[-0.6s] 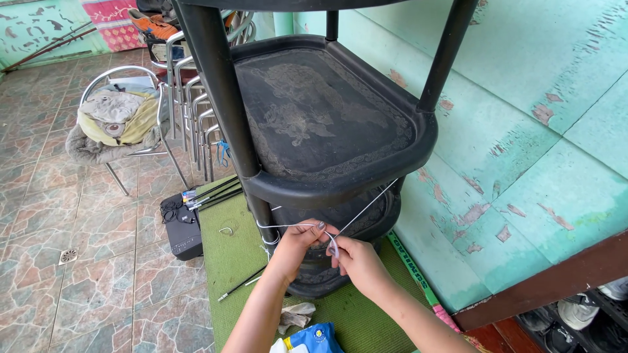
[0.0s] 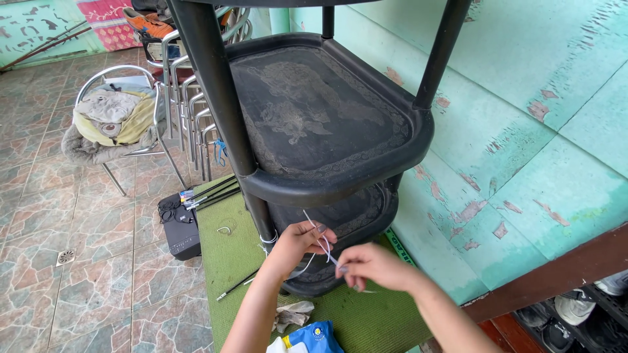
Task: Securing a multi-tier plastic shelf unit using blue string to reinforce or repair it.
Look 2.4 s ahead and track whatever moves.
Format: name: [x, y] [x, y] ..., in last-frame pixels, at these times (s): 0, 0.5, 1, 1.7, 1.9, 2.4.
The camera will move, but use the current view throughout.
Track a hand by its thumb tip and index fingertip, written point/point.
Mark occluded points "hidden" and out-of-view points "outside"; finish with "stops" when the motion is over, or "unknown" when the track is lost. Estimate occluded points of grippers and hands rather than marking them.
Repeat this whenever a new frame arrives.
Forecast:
white string piece: [325, 250] [377, 273] [312, 275] [279, 268] [269, 280] [209, 242]
left hand: [322, 226]/[330, 237] [312, 294]/[318, 292] [315, 282]/[319, 263] [222, 274]/[231, 277] [208, 267]/[218, 269] [235, 255]/[246, 243]
right hand: [345, 267]/[342, 274] [376, 238]/[369, 245] [323, 265]/[318, 271] [326, 269]/[321, 270] [318, 281]/[311, 278] [316, 257]/[306, 255]

